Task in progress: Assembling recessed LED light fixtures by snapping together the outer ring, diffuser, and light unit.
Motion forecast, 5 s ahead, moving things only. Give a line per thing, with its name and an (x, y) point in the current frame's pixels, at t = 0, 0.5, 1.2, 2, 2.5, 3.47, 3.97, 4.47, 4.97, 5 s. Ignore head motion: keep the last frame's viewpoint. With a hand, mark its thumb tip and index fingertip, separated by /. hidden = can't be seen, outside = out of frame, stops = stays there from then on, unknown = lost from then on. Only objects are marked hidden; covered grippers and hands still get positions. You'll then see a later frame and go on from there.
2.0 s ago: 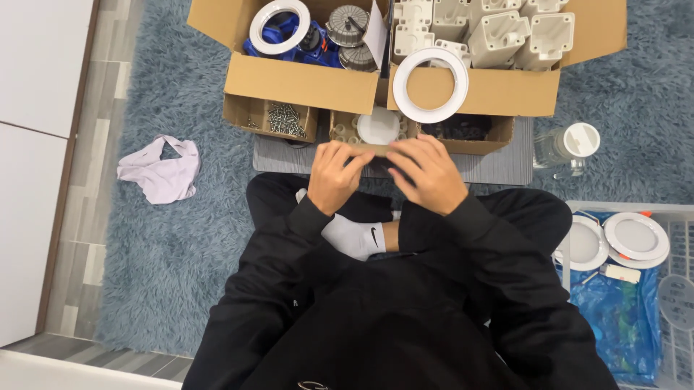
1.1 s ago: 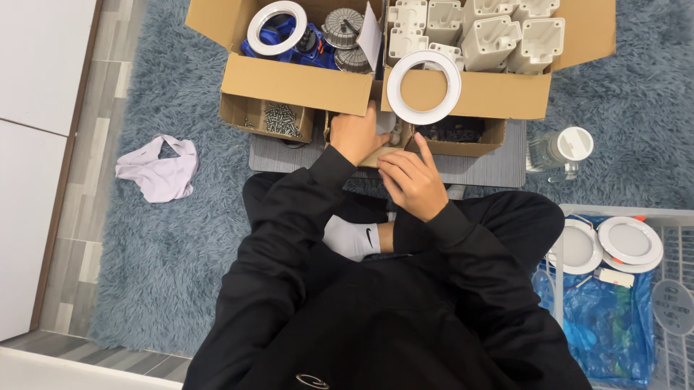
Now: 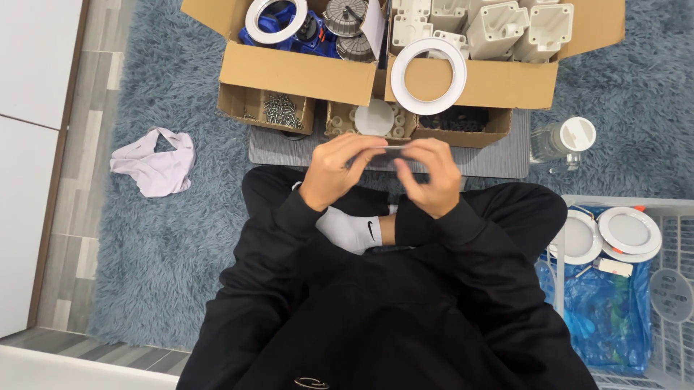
frosted diffuser disc: (387, 152) (415, 131) (427, 71) (426, 74) (426, 75) (419, 73) (419, 73) (419, 73) hidden hidden
gray finned LED light unit: (346, 15) (346, 15) (346, 15) (346, 15) (346, 15) (346, 15) (341, 8) outside (440, 80) (443, 78)
left hand: (378, 147)/(386, 143) (425, 144)/(428, 107) (432, 100)/(427, 74) (430, 101)/(423, 79) (432, 100)/(419, 83) unknown
right hand: (398, 159)/(403, 150) (435, 144)/(438, 142) (461, 130)/(465, 124) (438, 118)/(444, 114) (434, 122)/(443, 115) (435, 125)/(444, 114) (430, 128)/(440, 117) (449, 117)/(459, 102) (461, 101)/(476, 68) (464, 97)/(477, 67)

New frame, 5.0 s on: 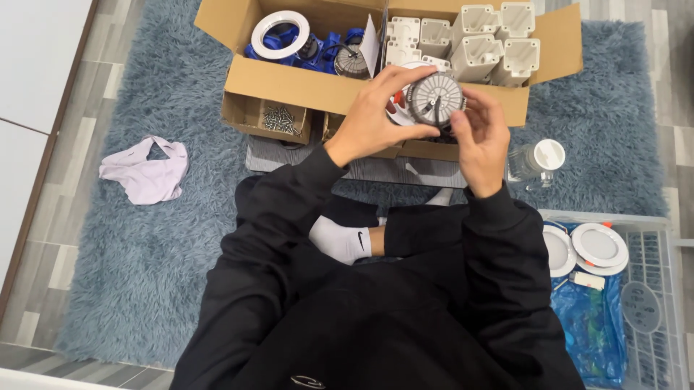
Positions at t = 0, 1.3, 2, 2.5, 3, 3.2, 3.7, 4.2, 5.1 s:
white outer ring: (414, 95) (414, 95) (414, 95) (414, 95) (414, 95) (414, 95) (422, 96) (429, 92) (418, 193)
gray finned LED light unit: (436, 99) (422, 93) (419, 93) (417, 94) (416, 94) (416, 94) (421, 98) (427, 100) (402, 200)
left hand: (434, 136)/(432, 71) (412, 92)/(414, 73) (409, 93)/(406, 76) (406, 91)/(406, 77) (404, 92)/(404, 78) (404, 92)/(403, 78) (411, 118)/(428, 76) (423, 123)/(430, 74) (412, 229)/(413, 175)
right hand: (452, 116)/(463, 92) (430, 102)/(438, 77) (426, 100)/(432, 79) (422, 101)/(429, 79) (421, 101)/(429, 80) (422, 102)/(429, 81) (422, 102)/(431, 86) (427, 104)/(439, 78) (401, 248)/(424, 154)

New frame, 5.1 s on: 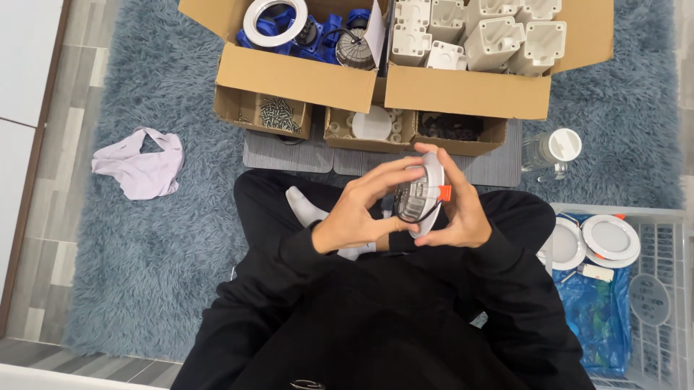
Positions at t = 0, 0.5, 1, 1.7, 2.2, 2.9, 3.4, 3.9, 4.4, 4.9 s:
white outer ring: (430, 195) (423, 206) (425, 222) (406, 211) (429, 227) outside (571, 235) stops
frosted diffuser disc: hidden hidden hidden (407, 211) (430, 228) outside (571, 234) (566, 242) (566, 240) (566, 236)
gray finned LED light unit: (412, 198) (406, 203) (409, 224) (389, 208) (403, 220) outside hidden hidden hidden hidden
left hand: (422, 229)/(424, 173) (419, 225)/(415, 177) (420, 250)/(420, 198) (403, 233)/(392, 176) (406, 246)/(414, 203) (349, 202)/(351, 188) (346, 201)/(341, 188) (345, 199)/(338, 190) (353, 218)/(356, 208) (317, 41)/(308, 22)
right hand: (409, 247)/(437, 148) (411, 251)/(427, 156) (421, 264)/(428, 171) (427, 215)/(409, 167) (450, 222)/(446, 201) outside (582, 248)/(591, 242) (576, 249)/(585, 257) (545, 205)/(555, 198) (498, 187)/(520, 187)

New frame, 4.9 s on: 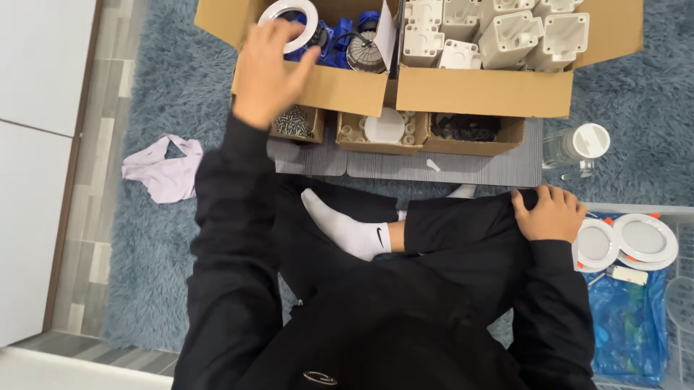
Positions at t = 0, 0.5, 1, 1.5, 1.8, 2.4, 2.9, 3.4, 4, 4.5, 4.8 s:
white outer ring: (288, 25) (293, 19) (375, 38) (437, 76) (438, 78) (435, 79) stops
left hand: (314, 53)/(304, 35) (303, 39)/(303, 22) (363, 43)/(367, 15) (430, 111)/(429, 65) (421, 106)/(428, 71) (409, 114)/(414, 87) (418, 169)/(402, 136) (418, 179)/(386, 150) (411, 183)/(399, 139) (411, 173)/(400, 146) (406, 159)/(408, 136)

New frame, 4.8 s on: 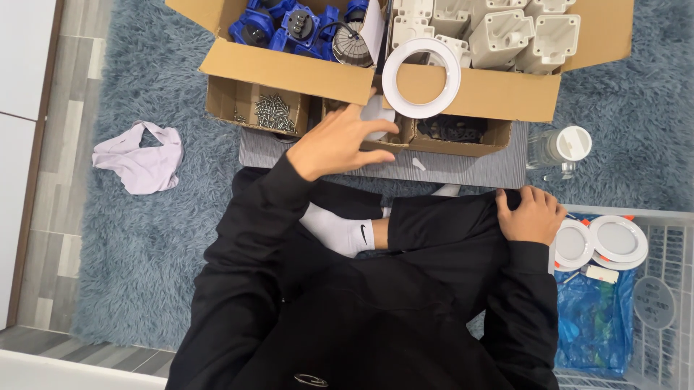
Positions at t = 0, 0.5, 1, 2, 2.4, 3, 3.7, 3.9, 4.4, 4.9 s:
frosted diffuser disc: (377, 116) (393, 147) (428, 73) stops
left hand: (391, 156)/(394, 133) (388, 173)/(414, 149) (428, 102)/(428, 75) (426, 104)/(423, 81) (431, 101)/(422, 81) (431, 102)/(437, 75) (429, 101)/(418, 93) (426, 99)/(420, 89) (408, 97)/(409, 77) unknown

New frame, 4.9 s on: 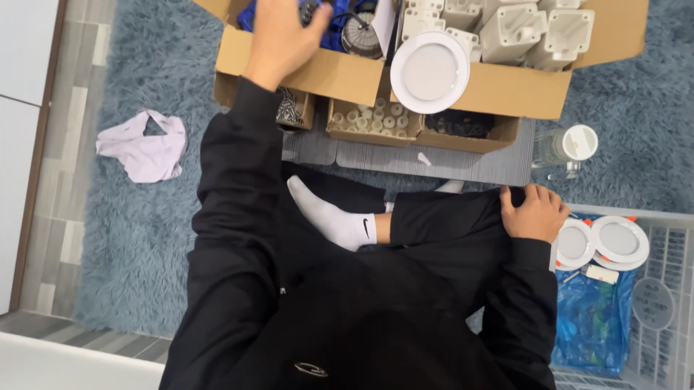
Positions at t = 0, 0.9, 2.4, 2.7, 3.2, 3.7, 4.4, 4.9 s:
white outer ring: (429, 73) (429, 73) (490, 106) (547, 105) (528, 120) (459, 135) (485, 133) (477, 134)
frosted diffuser disc: (429, 71) (429, 71) (491, 104) (547, 103) (529, 119) (461, 132) (486, 130) (478, 132)
gray finned LED light unit: (362, 35) (338, 5) (401, 110) (422, 96) (427, 88) (425, 92) (427, 81) (431, 86)
right hand: (505, 188)/(526, 191) (504, 190)/(520, 192) (519, 125)/(519, 111) (571, 125)/(582, 112) (535, 142)/(562, 134) (459, 158)/(486, 142) (483, 153)/(512, 143) (481, 164)/(506, 145)

